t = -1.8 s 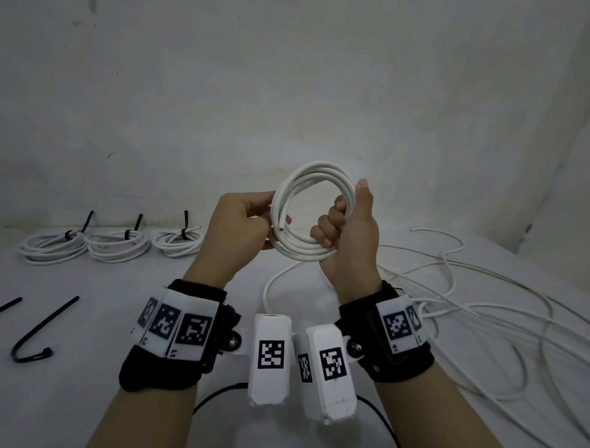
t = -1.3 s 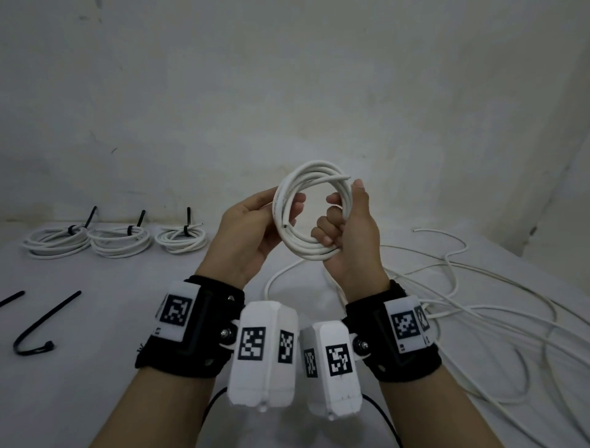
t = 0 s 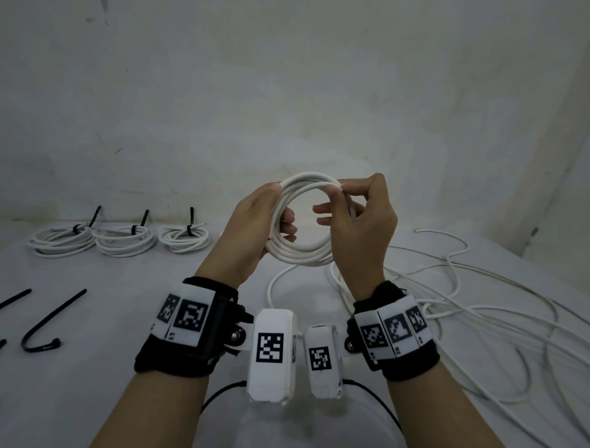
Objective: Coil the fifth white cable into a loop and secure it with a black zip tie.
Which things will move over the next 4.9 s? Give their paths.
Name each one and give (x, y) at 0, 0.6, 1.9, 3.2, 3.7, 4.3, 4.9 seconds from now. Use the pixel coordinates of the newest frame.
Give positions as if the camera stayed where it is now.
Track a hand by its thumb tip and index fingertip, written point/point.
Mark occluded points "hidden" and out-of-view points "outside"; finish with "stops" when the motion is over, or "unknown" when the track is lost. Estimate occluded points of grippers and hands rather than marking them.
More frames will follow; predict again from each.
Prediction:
white cable (fifth): (309, 219) (294, 217) (204, 274) (219, 259) (208, 238) (227, 243) (232, 245)
black zip tie: (2, 345) (2, 345) (2, 345) (88, 294) (210, 239) (213, 273) (221, 249)
left hand: (275, 185)/(298, 195) (266, 179)/(295, 178) (176, 220)/(207, 221) (107, 285)/(106, 296) (208, 246)/(214, 248) (203, 257)/(229, 253) (219, 274)/(219, 238)
right hand: (333, 184)/(343, 188) (336, 163)/(303, 199) (222, 208)/(221, 248) (246, 205)/(246, 235) (231, 194)/(229, 238) (245, 197)/(237, 234) (252, 202)/(245, 235)

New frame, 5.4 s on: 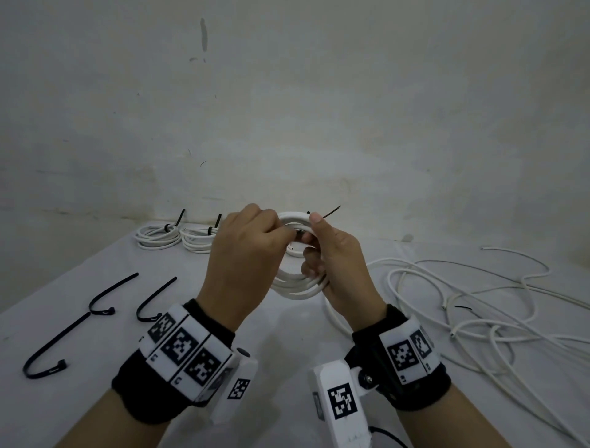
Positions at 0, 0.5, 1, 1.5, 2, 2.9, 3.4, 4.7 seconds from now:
white cable (fifth): (298, 256) (301, 245) (295, 253) (296, 254) (284, 288) (282, 304) (281, 305) (293, 311)
black zip tie: (312, 226) (309, 227) (302, 209) (296, 208) (277, 239) (273, 252) (274, 253) (293, 255)
left hand: (280, 236)/(281, 241) (301, 228)/(280, 203) (301, 223)/(291, 193) (299, 217)/(296, 215) (282, 249)/(286, 250) (278, 250)/(291, 265) (279, 252)/(292, 268) (305, 263)/(291, 279)
right hand: (313, 214)/(301, 238) (327, 209)/(318, 236) (310, 215)/(293, 233) (313, 214)/(305, 240) (298, 237)/(292, 244) (301, 243)/(299, 240) (299, 248)/(297, 245) (306, 229)/(311, 234)

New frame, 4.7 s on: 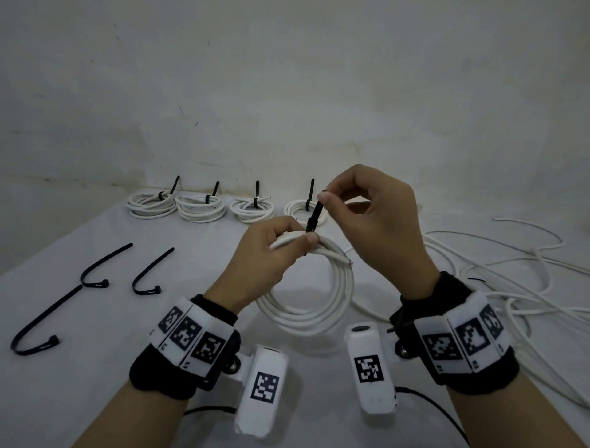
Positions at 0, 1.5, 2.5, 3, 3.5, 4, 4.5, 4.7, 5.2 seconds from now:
white cable (fifth): (305, 284) (306, 254) (290, 240) (287, 246) (295, 260) (313, 286) (291, 262) (289, 267) (280, 240)
black zip tie: (313, 220) (277, 201) (251, 185) (271, 185) (284, 201) (319, 220) (282, 200) (277, 204) (288, 178)
left hand: (319, 231)/(303, 249) (288, 212)/(285, 218) (263, 192)/(265, 200) (265, 200)/(285, 199) (287, 209)/(282, 217) (317, 234)/(304, 241) (253, 197)/(280, 219) (249, 201)/(278, 226) (244, 194)/(269, 223)
right hand: (321, 192)/(328, 198) (324, 204)/(337, 217) (299, 216)/(304, 172) (311, 204)/(295, 190) (311, 202)/(302, 191) (314, 208)/(320, 217) (318, 201)/(310, 245) (314, 203)/(315, 245) (320, 218)/(292, 242)

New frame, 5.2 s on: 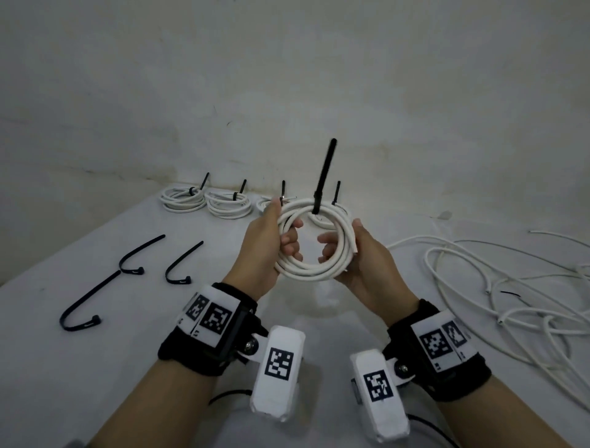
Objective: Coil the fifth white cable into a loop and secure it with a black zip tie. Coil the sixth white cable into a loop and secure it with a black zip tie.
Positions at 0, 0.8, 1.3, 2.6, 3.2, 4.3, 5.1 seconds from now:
white cable (fifth): (313, 240) (144, 207) (153, 225) stops
black zip tie: (323, 180) (146, 172) (162, 194) (167, 200) stops
white cable (sixth): (447, 242) (447, 242) (447, 242) (440, 239) (417, 239) (361, 233) (335, 247)
left hand: (276, 194)/(299, 223) (112, 178)/(136, 200) (128, 192)/(141, 220) (290, 231)/(291, 232) (372, 243)/(373, 262) (275, 168)/(288, 192) (331, 198)/(342, 229)
right hand: (349, 221)/(321, 244) (310, 290)/(297, 273) (309, 291)/(295, 274) (369, 288)/(368, 286) (394, 259)/(396, 246) (392, 246)/(368, 228) (356, 273)/(351, 270)

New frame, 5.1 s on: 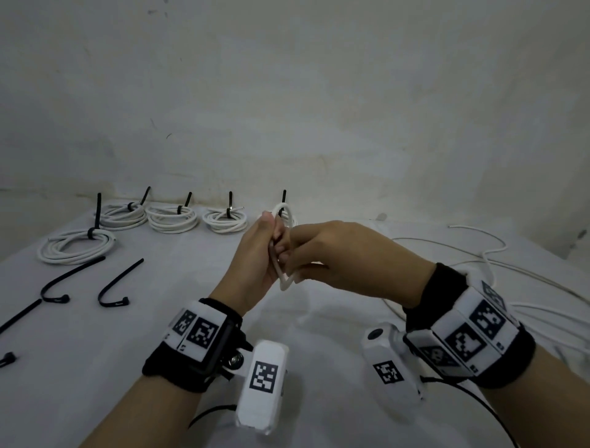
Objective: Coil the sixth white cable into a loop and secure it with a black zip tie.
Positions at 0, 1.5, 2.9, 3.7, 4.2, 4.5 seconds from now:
white cable (sixth): (288, 254) (306, 253) (274, 272) (330, 266) (300, 230) (273, 220)
left hand: (267, 208)/(278, 236) (274, 213)/(275, 237) (229, 209)/(238, 225) (309, 239)/(307, 262) (254, 208)/(264, 229) (222, 198)/(232, 217)
right hand: (290, 276)/(287, 274) (288, 208)/(294, 226) (329, 295)/(322, 308) (340, 214)/(341, 221) (361, 218)/(355, 225) (364, 238)/(358, 230)

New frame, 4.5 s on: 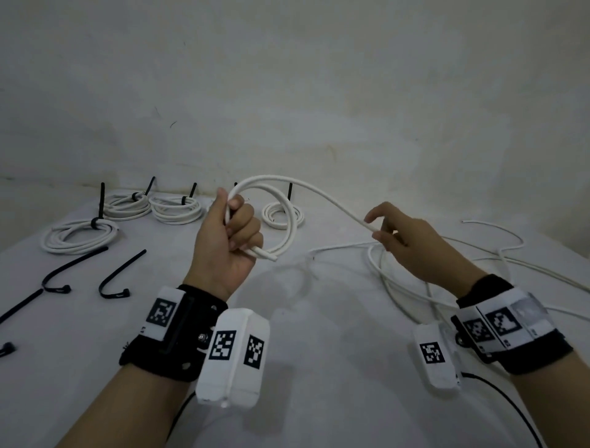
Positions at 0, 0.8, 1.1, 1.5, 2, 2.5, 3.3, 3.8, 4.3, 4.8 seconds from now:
white cable (sixth): (277, 212) (307, 243) (323, 269) (316, 254) (308, 249) (308, 248) (333, 244) (345, 234) (324, 253) (310, 263)
left hand: (224, 188)/(233, 208) (274, 204)/(289, 231) (303, 215)/(316, 243) (288, 211)/(289, 240) (292, 212)/(303, 224) (286, 205)/(292, 229) (314, 281)/(308, 297) (301, 240)/(315, 216) (295, 218)/(316, 221) (285, 213)/(300, 244)
right hand: (373, 232)/(366, 224) (299, 291)/(306, 275) (304, 251)/(309, 246) (315, 201)/(311, 192) (315, 215)/(303, 191) (316, 205)/(303, 197) (371, 200)/(372, 238) (392, 203)/(387, 239) (356, 215)/(358, 250) (318, 232)/(336, 216)

